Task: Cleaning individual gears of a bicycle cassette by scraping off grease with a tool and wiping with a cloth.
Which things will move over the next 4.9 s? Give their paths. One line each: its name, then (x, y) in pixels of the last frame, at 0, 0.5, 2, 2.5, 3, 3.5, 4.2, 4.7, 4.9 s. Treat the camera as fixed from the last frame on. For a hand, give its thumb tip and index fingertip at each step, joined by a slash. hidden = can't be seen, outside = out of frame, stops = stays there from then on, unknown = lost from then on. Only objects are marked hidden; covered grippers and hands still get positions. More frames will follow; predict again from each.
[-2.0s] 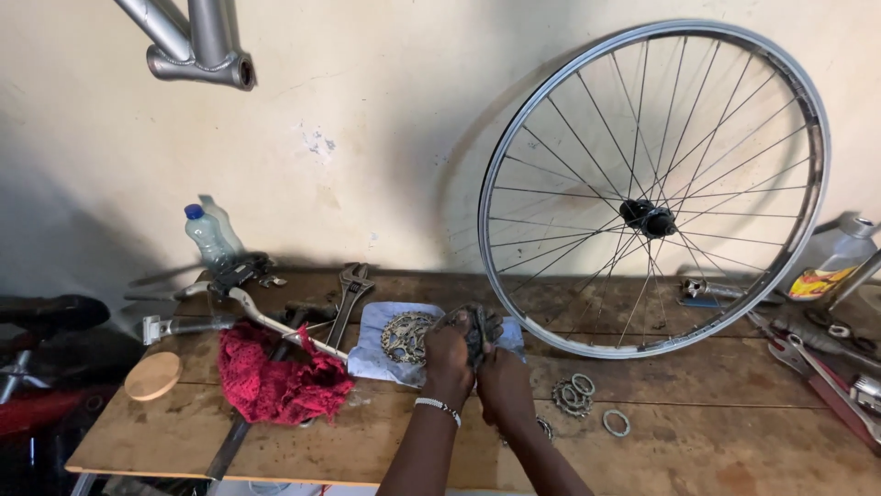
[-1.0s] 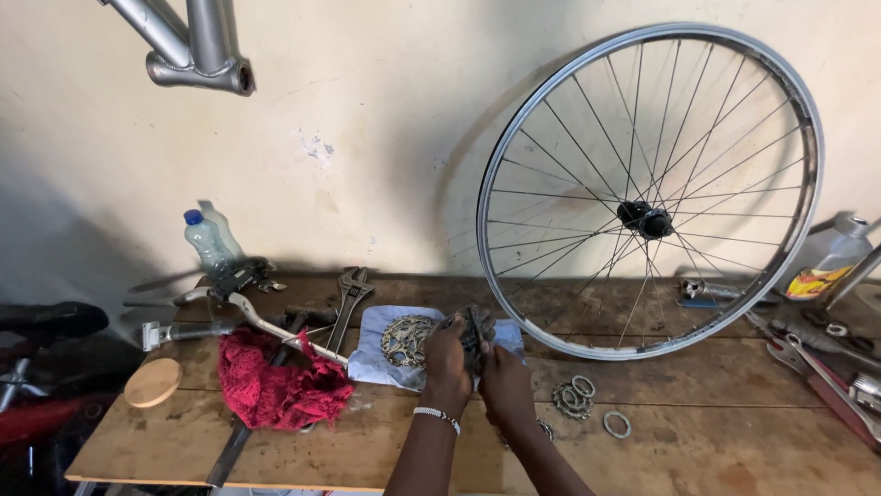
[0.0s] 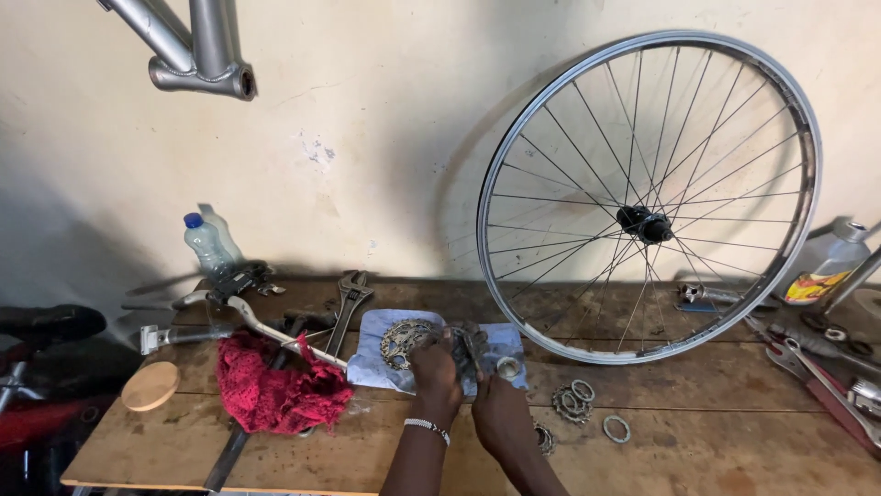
small metal cassette sprocket: (461, 349) (471, 352) (466, 343) (464, 343) (479, 348) (468, 358) stops
small yellow-handled cleaning brush: (475, 361) (481, 357) (475, 352) (481, 359) (481, 356) (483, 345) (472, 379) (484, 353) (482, 367)
left hand: (452, 328)/(457, 333) (461, 328)/(470, 334) (456, 323)/(457, 329) (458, 324)/(452, 329) (470, 331)/(463, 342) (468, 340)/(466, 333) (456, 346)/(461, 341) (457, 356)/(463, 344) (455, 349)/(462, 349)
right hand: (482, 371)/(483, 399) (483, 375)/(486, 400) (483, 370)/(478, 399) (486, 367)/(479, 398) (483, 367)/(475, 400) (495, 350)/(482, 371) (476, 428)/(478, 437) (484, 365)/(480, 395) (483, 376)/(484, 410)

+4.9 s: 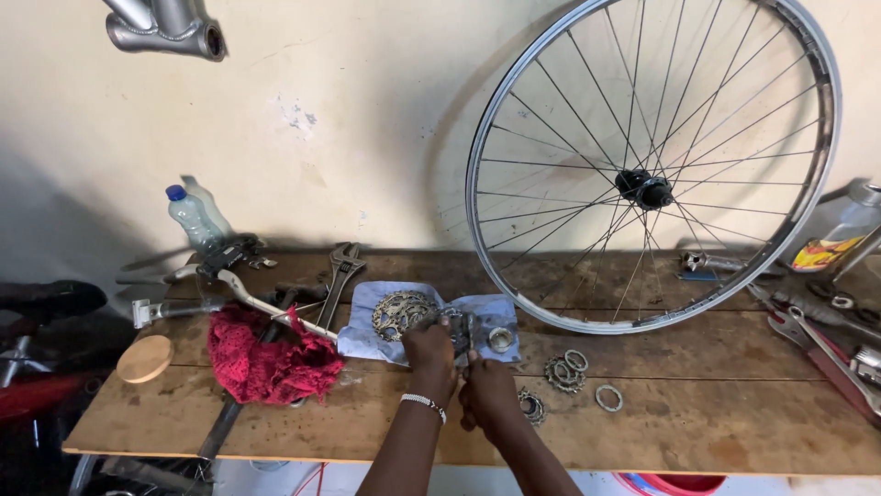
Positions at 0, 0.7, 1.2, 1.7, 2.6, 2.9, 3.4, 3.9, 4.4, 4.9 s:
small metal cassette sprocket: (457, 331) (462, 327) (441, 324) (333, 355) (336, 335) (358, 308) (364, 353) (349, 330) (354, 331) (354, 335)
small yellow-handled cleaning brush: (471, 340) (477, 342) (450, 356) (356, 325) (356, 287) (387, 255) (391, 315) (385, 298) (393, 292) (387, 306)
red knitted cloth: (273, 360) (273, 360) (273, 360) (303, 318) (287, 362) (307, 355) (332, 370) (342, 363) (355, 353) (367, 353)
left hand: (445, 323)/(452, 323) (452, 322)/(458, 324) (434, 324)/(442, 325) (321, 350)/(316, 344) (327, 326)/(341, 306) (330, 350)/(350, 313) (351, 333)/(341, 320) (296, 314)/(346, 317) (355, 327)/(344, 337) (358, 340)/(346, 324)
right hand: (472, 350)/(472, 384) (482, 428)/(485, 387) (462, 419)/(459, 413) (364, 351)/(365, 337) (321, 338)/(348, 317) (371, 283)/(371, 316) (359, 346)/(365, 355) (366, 314)/(360, 346) (368, 319)/(364, 332) (381, 312)/(370, 338)

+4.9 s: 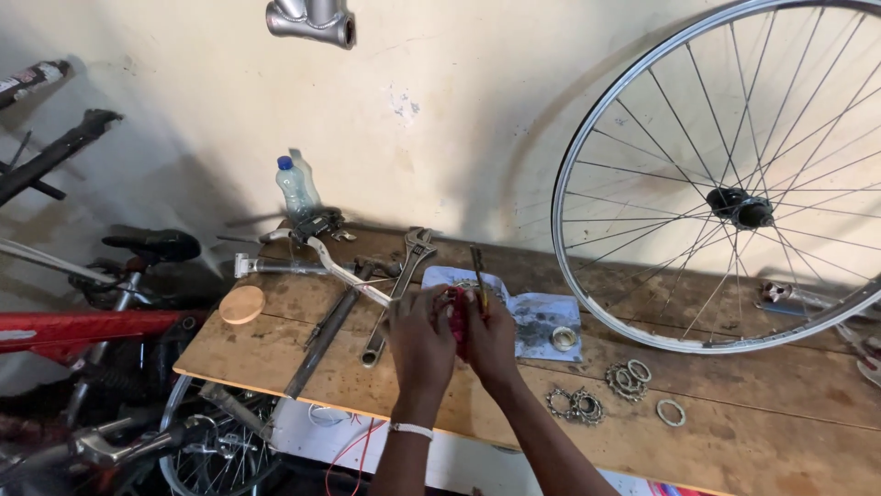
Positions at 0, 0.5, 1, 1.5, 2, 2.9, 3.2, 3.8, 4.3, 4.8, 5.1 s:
small metal cassette sprocket: (447, 303) (436, 304) (450, 314) (454, 321) (466, 317) (484, 322) (479, 322) (485, 312) (494, 321) (443, 266) (453, 291)
small yellow-handled cleaning brush: (480, 281) (516, 282) (505, 271) (499, 279) (513, 278) (533, 277) (523, 289) (546, 287) (537, 278) (510, 282) (492, 285)
red knitted cloth: (457, 321) (462, 327) (457, 319) (441, 327) (451, 320) (461, 322) (469, 326) (470, 315) (458, 322) (378, 328) (434, 356)
left hand: (450, 308)/(441, 292) (429, 298)/(429, 296) (458, 313)/(454, 310) (454, 318)/(453, 316) (463, 317)/(460, 313) (485, 323)/(481, 317) (482, 318)/(480, 315) (494, 320)/(484, 313) (497, 328)/(492, 318) (435, 261)/(443, 261) (451, 279)/(459, 272)
right hand: (475, 286)/(460, 308) (489, 298)/(475, 310) (466, 292)/(469, 306) (471, 300)/(472, 317) (484, 298)/(475, 310) (507, 299)/(500, 315) (493, 303)/(493, 314) (513, 293)/(504, 306) (516, 295)/(507, 311) (423, 295)/(414, 306) (476, 304)/(466, 334)

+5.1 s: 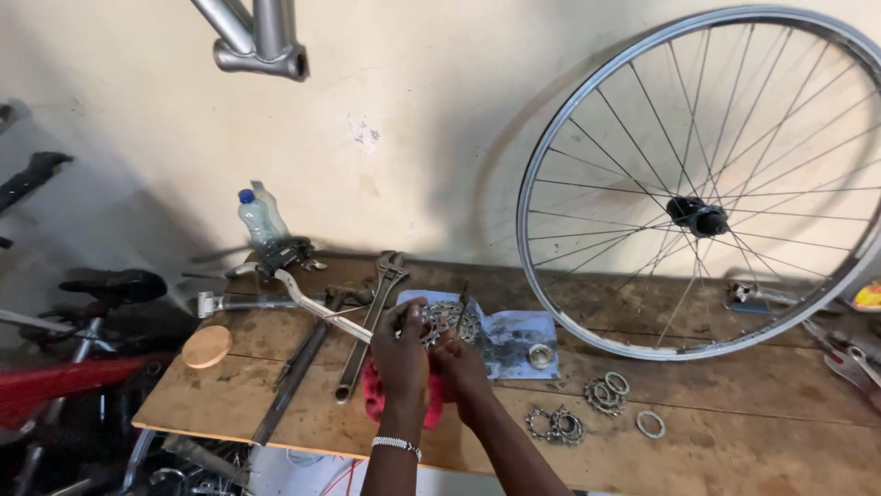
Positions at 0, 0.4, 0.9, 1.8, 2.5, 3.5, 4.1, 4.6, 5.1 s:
small metal cassette sprocket: (420, 324) (413, 385) (413, 429) (431, 397) (440, 375) (434, 337) (445, 341) (443, 345) (433, 355)
small yellow-handled cleaning brush: (461, 313) (520, 328) (471, 335) hidden hidden hidden hidden hidden hidden
red knitted cloth: (405, 393) (442, 388) (423, 395) (437, 409) (444, 383) (446, 374) (450, 368) (448, 369) (439, 374)
left hand: (416, 311)/(424, 304) (429, 379)/(425, 379) (411, 404)/(407, 409) (434, 354)/(424, 364) (435, 328)/(443, 336) (428, 322)/(433, 325) (432, 319)/(431, 316) (443, 310)/(437, 323) (432, 322)/(418, 329)
right hand: (446, 334)/(438, 366) (504, 340)/(481, 364) (459, 364)/(461, 382) (440, 387)/(435, 406) (458, 381)/(457, 392) (449, 362)/(449, 376) (461, 358)/(468, 373) (465, 354)/(474, 369) (452, 366)/(460, 376)

